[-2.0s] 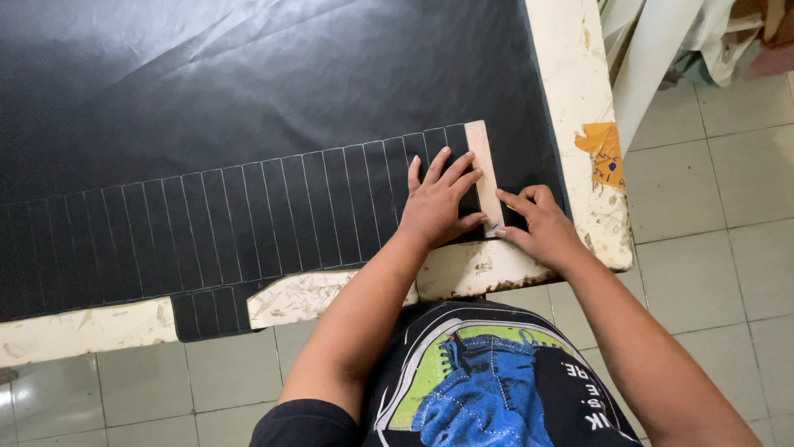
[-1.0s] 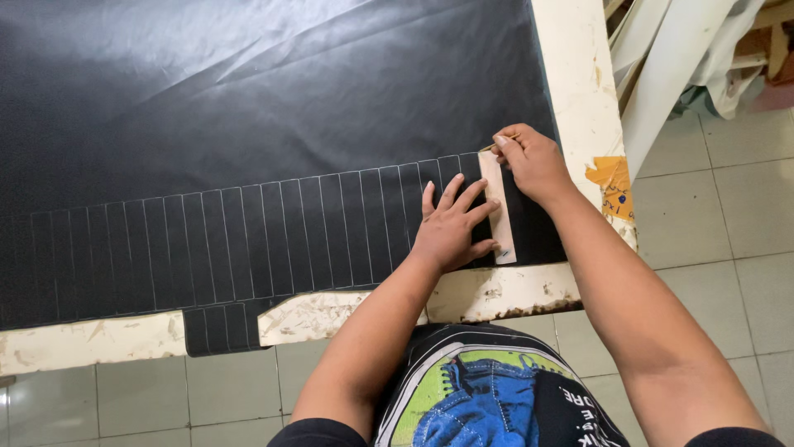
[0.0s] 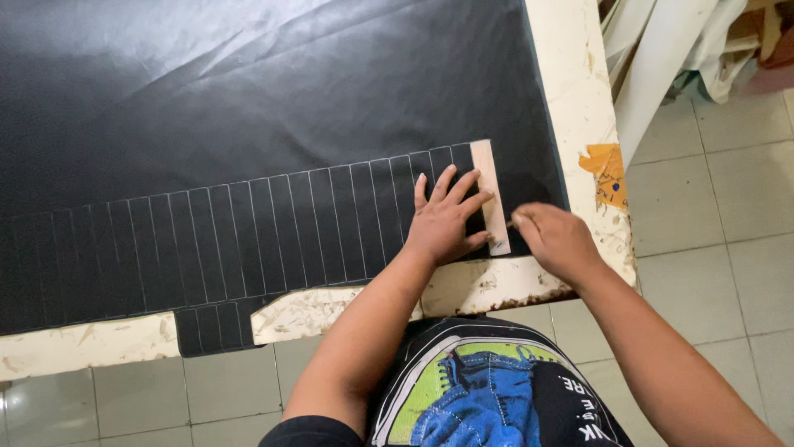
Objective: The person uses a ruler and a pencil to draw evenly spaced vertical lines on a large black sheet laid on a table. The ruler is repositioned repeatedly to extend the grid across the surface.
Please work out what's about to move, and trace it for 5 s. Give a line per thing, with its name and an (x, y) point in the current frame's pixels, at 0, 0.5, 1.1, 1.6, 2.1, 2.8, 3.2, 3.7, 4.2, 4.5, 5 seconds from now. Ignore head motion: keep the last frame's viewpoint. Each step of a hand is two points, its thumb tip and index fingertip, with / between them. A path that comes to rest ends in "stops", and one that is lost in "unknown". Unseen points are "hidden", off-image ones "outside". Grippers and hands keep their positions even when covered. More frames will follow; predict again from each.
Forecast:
flat beige ruler strip: (490, 197) (491, 199) (491, 199) (490, 198) (512, 193) stops
thin yellowish pencil: (514, 222) (526, 249) (516, 260) (523, 258) hidden hidden hidden hidden (511, 133) (511, 132) (524, 133)
left hand: (488, 239)/(489, 195) (489, 241)/(489, 196) (491, 241)/(489, 197) (489, 241)/(490, 196) (505, 238)/(505, 179) (499, 232)/(502, 182) (504, 239)/(502, 185) (504, 239)/(507, 192) stops
right hand: (518, 216)/(518, 211) (530, 257)/(528, 250) (517, 267)/(517, 261) (534, 260)/(533, 256) (523, 241)/(526, 207) (521, 247)/(524, 211) (520, 246)/(522, 210) (550, 197)/(547, 185) (513, 118)/(508, 119) (513, 119)/(510, 121) (521, 122)/(520, 122)

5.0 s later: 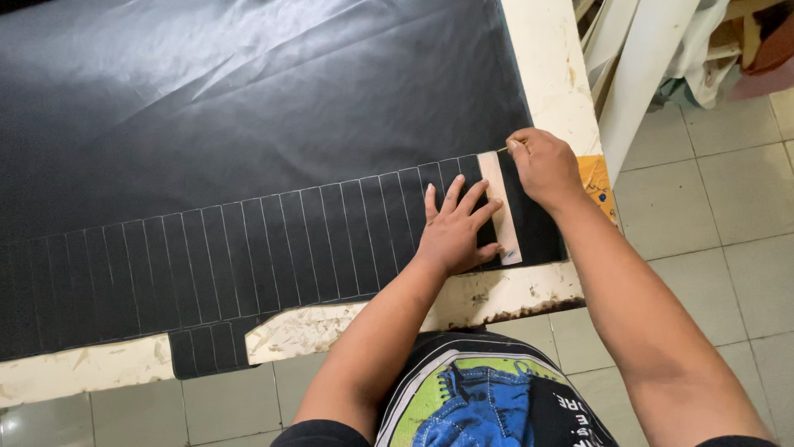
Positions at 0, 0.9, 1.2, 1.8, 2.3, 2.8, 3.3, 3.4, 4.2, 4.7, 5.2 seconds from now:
flat beige ruler strip: (500, 207) (499, 210) (501, 210) (501, 211) (506, 211) (531, 203) (521, 206) stops
thin yellowish pencil: (512, 147) (539, 265) (543, 271) (527, 274) hidden hidden hidden hidden hidden hidden hidden
left hand: (496, 251)/(499, 202) (498, 253)/(498, 204) (500, 255)/(498, 206) (499, 255)/(499, 206) (502, 251)/(502, 199) (494, 236)/(493, 191) (523, 244)/(514, 191) (523, 245)/(515, 192) (521, 246)/(514, 194) (521, 245)/(516, 194) (523, 246)/(523, 202)
right hand: (509, 136)/(509, 136) (542, 267)/(541, 261) (544, 273)/(543, 268) (528, 280)/(527, 271) (528, 260)/(533, 241) (525, 252)/(548, 229) (534, 253)/(539, 233) (534, 255)/(539, 235) (534, 259)/(539, 237) stops

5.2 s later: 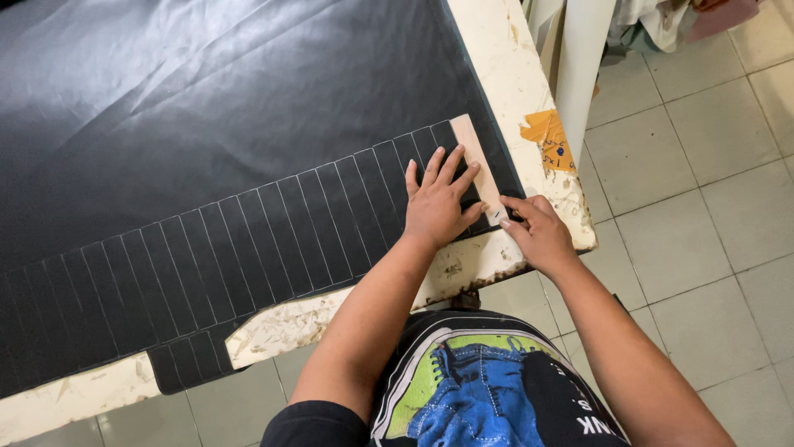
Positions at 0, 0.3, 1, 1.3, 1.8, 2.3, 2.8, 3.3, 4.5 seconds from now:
flat beige ruler strip: (479, 170) (479, 170) (479, 169) (479, 169) (479, 167) (479, 168) (479, 169) (480, 170) (458, 211)
thin yellowish pencil: hidden hidden (471, 103) (468, 104) (482, 100) (505, 159) (526, 215) (514, 226) (492, 227)
left hand: (484, 208)/(477, 164) (484, 206)/(477, 164) (481, 205)/(474, 162) (482, 206)/(475, 162) (483, 206)/(476, 163) (482, 207)/(476, 162) (482, 208)/(476, 165) (482, 209)/(477, 166) (450, 264)/(429, 229)
right hand: (500, 221)/(499, 196) (532, 190)/(528, 182) (465, 90)/(461, 94) (462, 89)/(460, 94) (476, 93)/(475, 93) (509, 185)/(508, 183) (525, 221)/(524, 217) (512, 230)/(511, 224) (483, 250)/(486, 215)

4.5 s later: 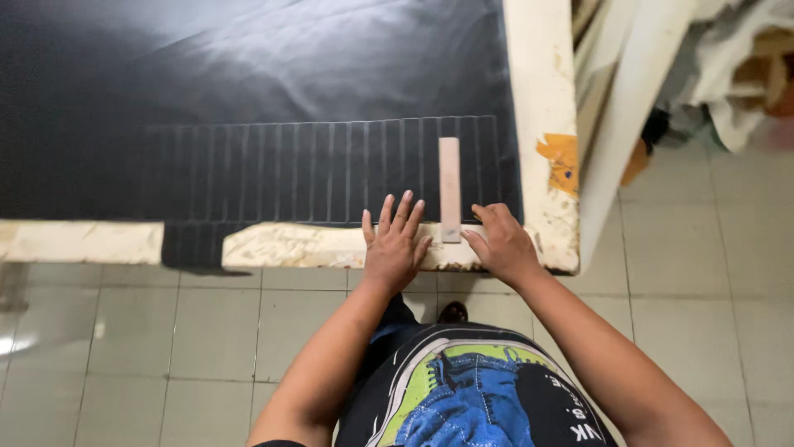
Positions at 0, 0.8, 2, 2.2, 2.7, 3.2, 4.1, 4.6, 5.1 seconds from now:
flat beige ruler strip: (450, 190) (449, 180) (460, 190) (451, 195) (504, 194) (515, 196) (539, 193) (496, 162) (497, 162)
thin yellowish pencil: (476, 214) hidden (471, 229) (486, 233) (525, 246) (531, 249) (538, 249) hidden hidden
left hand: (430, 237)/(422, 200) (379, 256)/(376, 220) (299, 232)/(296, 216) (319, 228)/(316, 213) (355, 232)/(361, 210) (391, 235)/(402, 213) (437, 228)/(449, 206) (436, 226)/(447, 203) (439, 222)/(442, 191)
right hand: (462, 231)/(475, 203) (433, 221)/(466, 189) (438, 227)/(466, 229) (453, 226)/(465, 229) (498, 233)/(507, 233) (508, 238)/(514, 238) (527, 238)/(532, 233) (495, 204)/(500, 200) (500, 201)/(505, 196)

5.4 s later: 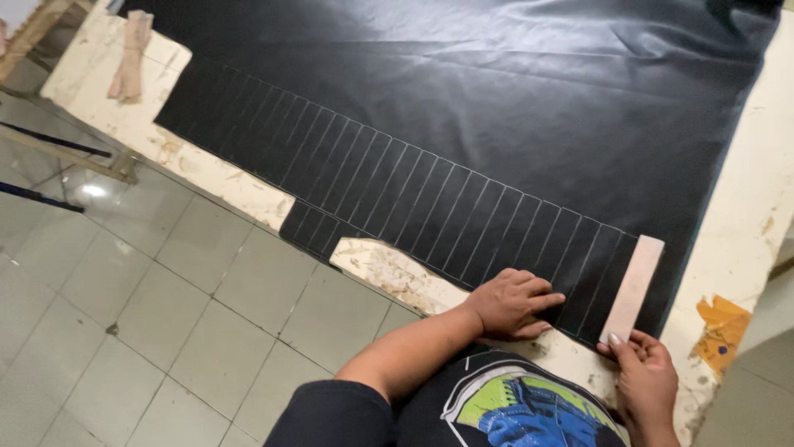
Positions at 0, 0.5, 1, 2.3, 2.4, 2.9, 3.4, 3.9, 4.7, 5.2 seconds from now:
flat beige ruler strip: (633, 291) (640, 295) (638, 300) (688, 196) (687, 196) (695, 199) (699, 198) stops
thin yellowish pencil: hidden hidden hidden (709, 237) (708, 233) (713, 236) (716, 236) (719, 236) (717, 236) (769, 147)
left hand: (550, 330)/(562, 298) (545, 310)/(554, 281) (513, 280)/(520, 253) (659, 226)/(677, 185) (659, 227)/(676, 186) (668, 232)/(685, 192) (673, 232)/(686, 189) (676, 232)/(693, 195) (678, 234)/(697, 195) (670, 225)/(708, 179)
right hand: (617, 333)/(623, 329) (619, 336)/(626, 330) (622, 341)/(625, 336) (686, 235)/(690, 232) (688, 234)/(694, 219) (691, 241)/(698, 217) (693, 240)/(701, 216) (698, 239)/(705, 215) (697, 243)/(705, 219) (777, 139)/(759, 146)

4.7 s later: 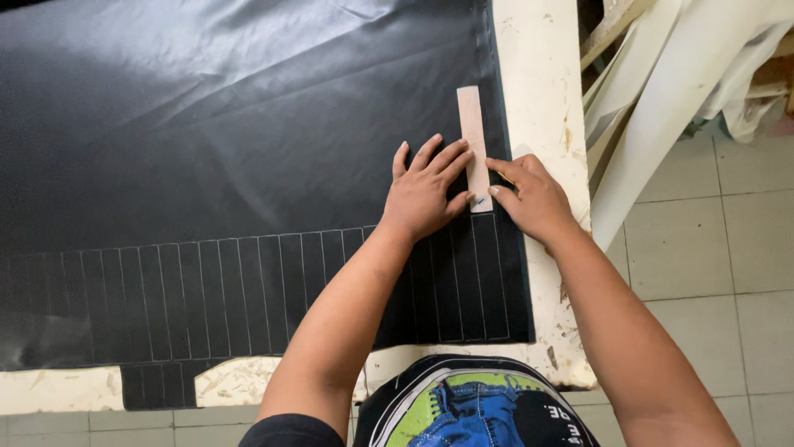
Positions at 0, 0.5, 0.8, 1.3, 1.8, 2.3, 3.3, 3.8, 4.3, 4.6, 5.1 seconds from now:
thin yellowish pencil: (505, 176) (498, 76) (481, 69) (482, 73) (497, 137) (512, 204) (494, 210) (504, 173) (478, 154) (478, 87) (475, 71)
left hand: (472, 196)/(469, 151) (464, 188)/(471, 129) (462, 179)/(472, 123) (462, 176)/(472, 124) (461, 182)/(475, 124) (469, 194)/(475, 126) (469, 172)/(476, 139) (472, 160)/(480, 150) (514, 196)/(509, 191) (510, 188)/(481, 149) (504, 183)/(479, 142)
right hand: (492, 192)/(489, 164) (498, 69)/(493, 77) (478, 60)/(475, 69) (484, 62)/(486, 68) (490, 121)/(493, 120) (506, 203)/(506, 198) (485, 214)/(484, 209) (501, 169)/(501, 167) (470, 156)/(475, 158) (464, 90)/(469, 94) (468, 71)/(470, 76)

